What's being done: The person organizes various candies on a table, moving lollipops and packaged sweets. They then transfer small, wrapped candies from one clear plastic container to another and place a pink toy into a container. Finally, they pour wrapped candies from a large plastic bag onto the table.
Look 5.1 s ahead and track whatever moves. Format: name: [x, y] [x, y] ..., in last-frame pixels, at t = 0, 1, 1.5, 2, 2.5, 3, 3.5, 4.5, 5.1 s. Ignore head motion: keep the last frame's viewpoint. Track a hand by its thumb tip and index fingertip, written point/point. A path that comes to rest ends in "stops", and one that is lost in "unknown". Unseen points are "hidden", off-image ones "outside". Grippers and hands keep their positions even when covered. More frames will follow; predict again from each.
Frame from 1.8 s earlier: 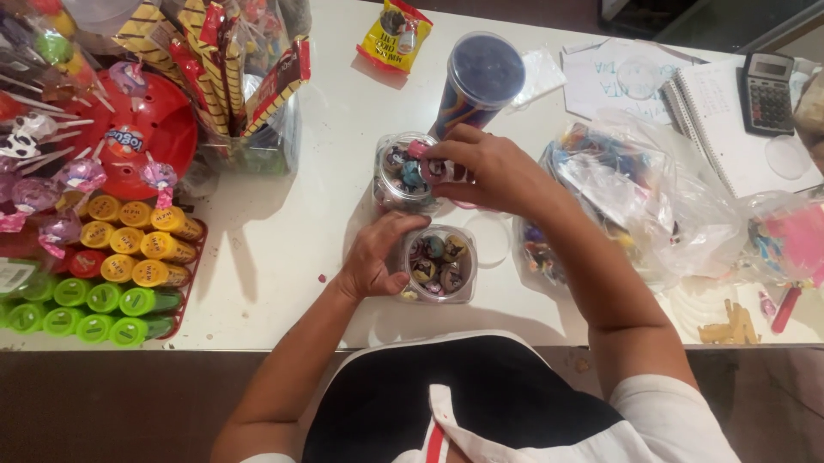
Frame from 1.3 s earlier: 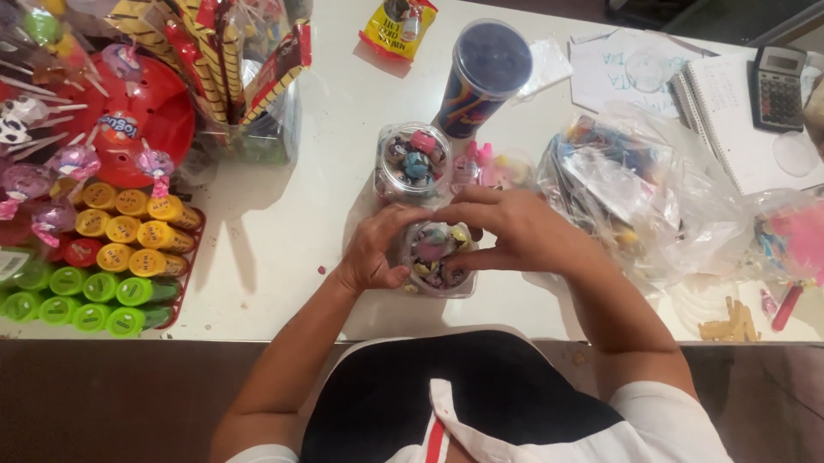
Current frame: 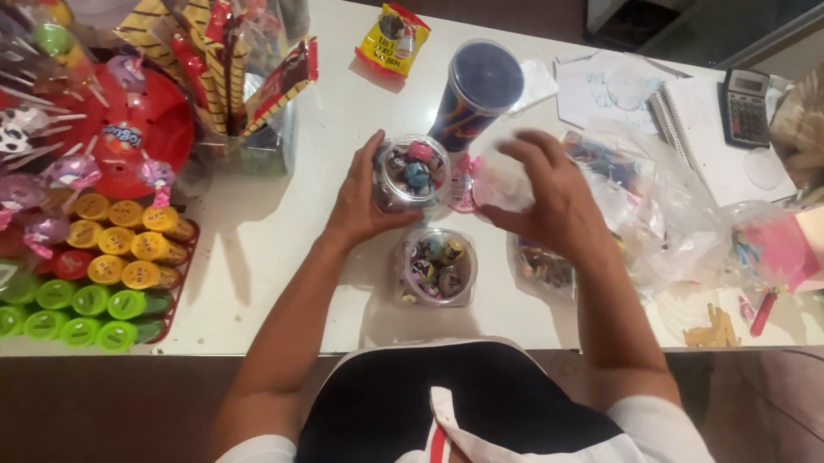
clear jar of blue and pink candy balls: [409, 176] [402, 177] [401, 179] [399, 182] [398, 181] [392, 184] [380, 195] [231, 209] [220, 199]
clear round plastic lid: [502, 184] [408, 169] [410, 169] [406, 169] [403, 169] [395, 175] [378, 184] [214, 196] [207, 189]
left hand: [422, 221]/[380, 133] [419, 214]/[380, 132] [419, 219]/[378, 135] [420, 218]/[379, 136] [421, 220]/[380, 137] [422, 220]/[380, 138] [407, 234]/[348, 168] [276, 228]/[194, 221] [291, 233]/[198, 230]
right hand: [480, 214]/[492, 150] [408, 211]/[373, 147] [398, 206]/[413, 156] [396, 208]/[368, 151] [392, 205]/[378, 144] [391, 203]/[372, 144] [425, 187]/[392, 140] [489, 286]/[477, 233] [471, 293]/[468, 239]

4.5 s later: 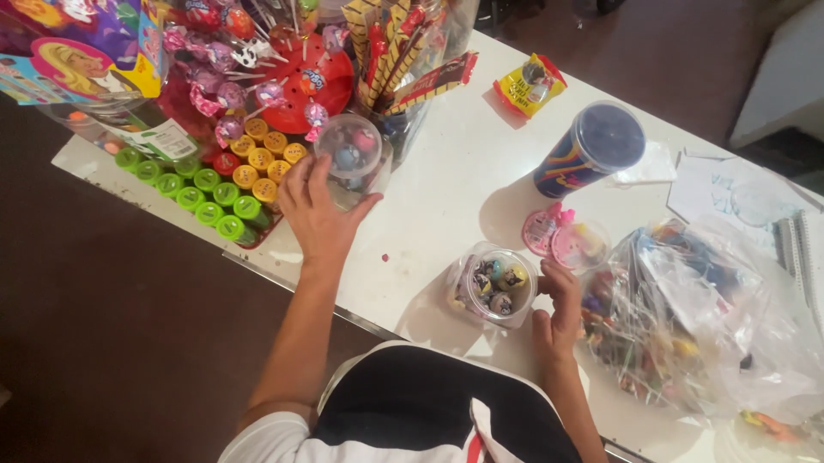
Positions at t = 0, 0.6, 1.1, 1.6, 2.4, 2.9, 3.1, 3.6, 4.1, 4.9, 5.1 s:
clear jar of yellow and dark wrapped candies: [493, 287] [491, 288] [468, 275] [493, 253] [498, 259] [491, 258] stops
clear round plastic lid: [582, 246] [582, 246] [582, 246] [582, 246] [584, 238] hidden hidden hidden [549, 272] stops
round pink cartoon candy pouch: [570, 244] [570, 244] [570, 244] [570, 244] [570, 244] [570, 244] [564, 230] [552, 218] [510, 236] [498, 243] [516, 227]
left hand: [379, 190]/[327, 156] [391, 197]/[329, 162] [466, 322]/[457, 223] [495, 299]/[469, 216] [492, 303]/[472, 221] [489, 299]/[467, 218] [491, 297]/[469, 218] [486, 298]/[466, 218] stops
right hand: [541, 317]/[546, 267] [520, 318]/[535, 270] [496, 310]/[508, 271] [539, 281]/[545, 256] [568, 252]/[591, 221] [570, 260]/[571, 239] [561, 237]/[571, 217] [566, 226]/[572, 211] [531, 236]/[539, 204] [507, 246]/[510, 227] [535, 245]/[542, 225]

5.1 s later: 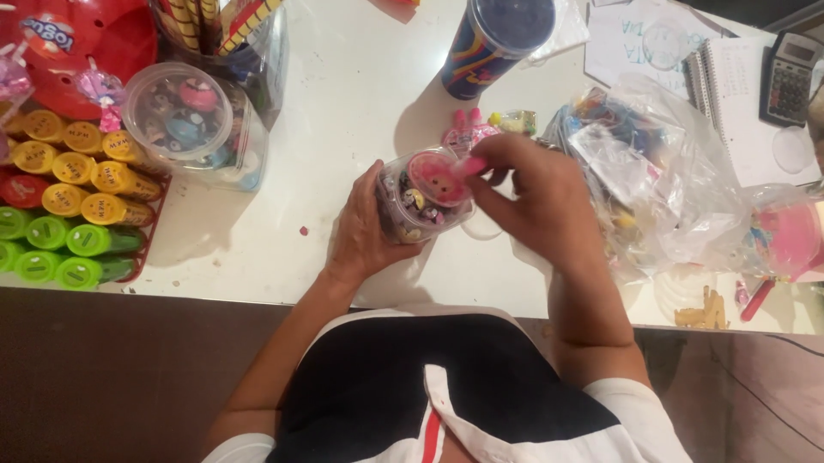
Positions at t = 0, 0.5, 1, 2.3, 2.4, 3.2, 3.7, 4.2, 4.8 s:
round pink cartoon candy pouch: [439, 177] [420, 202] [421, 191] [434, 192] [434, 192] [434, 192] [434, 192] [434, 192] hidden
round pink cartoon candy pouch: [470, 135] [470, 135] [470, 135] [488, 125] [503, 117] [447, 207] [446, 199] [435, 170] [441, 193]
round pink cartoon candy pouch: hidden hidden hidden [488, 145] [507, 141] [465, 156] [470, 152] [530, 134] [531, 145]
left hand: [426, 243]/[378, 164] [428, 242]/[379, 166] [428, 245]/[378, 166] [429, 242]/[380, 166] [429, 241]/[380, 166] [412, 272]/[378, 163] [439, 220]/[437, 192] [428, 184]/[416, 163] [428, 175]/[413, 176]
right hand: [466, 185]/[468, 163] [445, 191]/[438, 170] [427, 204]/[445, 203] [501, 132]/[512, 108] [525, 130]/[535, 98] [475, 212]/[463, 204] [472, 185]/[491, 147] [552, 137]/[550, 145] [554, 146]/[549, 148]

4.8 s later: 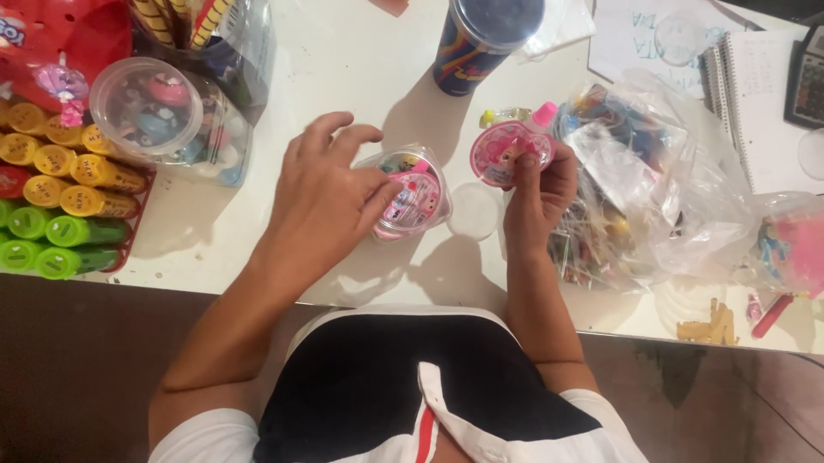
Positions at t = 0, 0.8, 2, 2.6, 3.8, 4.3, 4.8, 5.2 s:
round pink cartoon candy pouch: [511, 152] [411, 186] [411, 205] [412, 196] [401, 196] stops
small yellow-capped candy pouch: [502, 117] [502, 117] [502, 117] [493, 117] [396, 201] [403, 200] [399, 190] [398, 198]
left hand: [397, 182]/[384, 182] [411, 218]/[401, 156] [422, 242]/[403, 186] [430, 235]/[409, 216] [385, 218]/[386, 183] [396, 191]/[398, 169] [398, 218]/[399, 188] [406, 238]/[402, 192]
right hand: [533, 154]/[531, 155] [423, 186]/[440, 166] [395, 233]/[404, 184] [511, 125]/[505, 109] [406, 207]/[398, 184] [412, 219]/[405, 194] [387, 250]/[391, 199] [447, 245]/[464, 197]

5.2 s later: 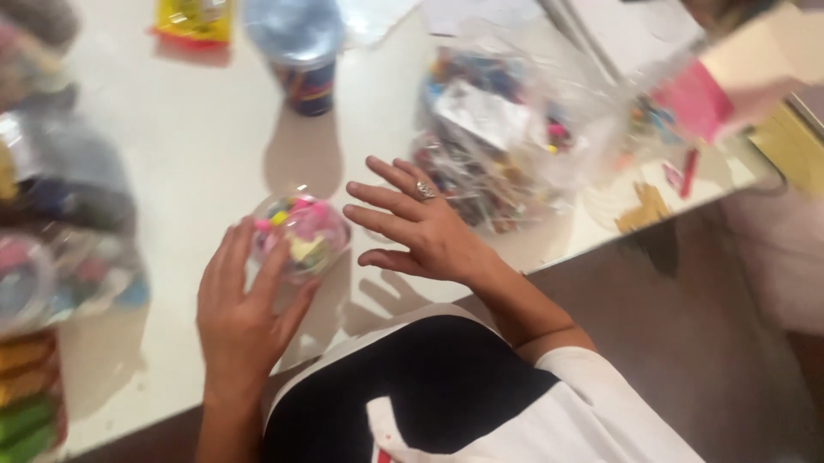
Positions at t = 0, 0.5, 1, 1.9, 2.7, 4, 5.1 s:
clear jar of yellow and dark wrapped candies: [299, 239] [295, 230] [294, 229] [280, 236] [279, 240] [282, 240] [288, 235]
dark pink candy stick packet: hidden hidden hidden [587, 90] [257, 238] [262, 230] [303, 244]
left hand: [314, 276]/[284, 236] [295, 264]/[274, 227] [298, 266]/[273, 229] [305, 282]/[225, 230] [319, 279]/[234, 222] [319, 279]/[241, 225] [341, 266]/[278, 207]
right hand: [355, 263]/[343, 214] [482, 164]/[547, 123] [537, 135]/[530, 120] [606, 97]/[584, 110] [284, 242]/[265, 237] [272, 220]/[256, 213] [366, 240]/[348, 185]

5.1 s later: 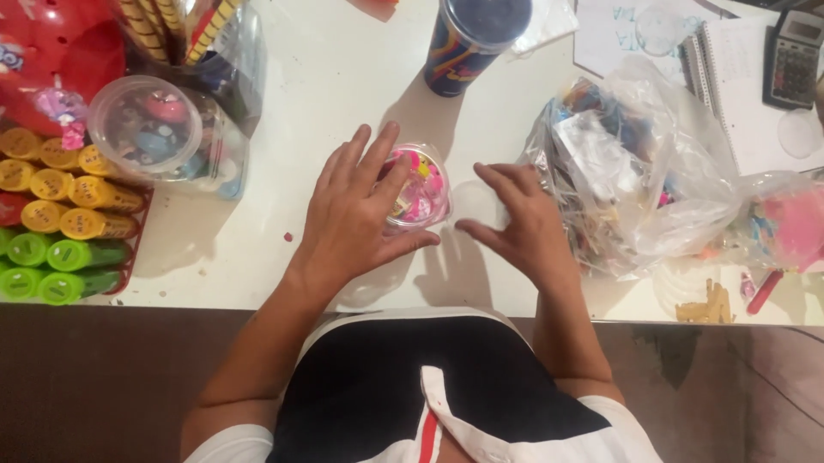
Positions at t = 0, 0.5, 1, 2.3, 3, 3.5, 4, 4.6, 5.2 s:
clear jar of yellow and dark wrapped candies: [409, 189] [409, 190] [395, 194] [383, 195] [381, 197] [199, 253] [171, 235] [162, 234] hidden
clear round plastic lid: [475, 208] [485, 190] [393, 188] [384, 186] [389, 191] [190, 245] [159, 227] [133, 231] hidden
left hand: [443, 237]/[412, 160] [434, 232]/[411, 161] [418, 249]/[352, 138] [405, 239]/[367, 151] [394, 246]/[347, 172] [248, 269]/[133, 278] [230, 241]/[106, 269] [337, 285]/[308, 257] [325, 283]/[317, 256]
right hand: [463, 223]/[474, 166] [468, 223]/[473, 162] [395, 229]/[362, 183] [369, 227]/[345, 158] [397, 232]/[397, 139] [437, 219]/[428, 168] [428, 224]/[424, 176] [410, 210]/[415, 172] [418, 201]/[422, 170]

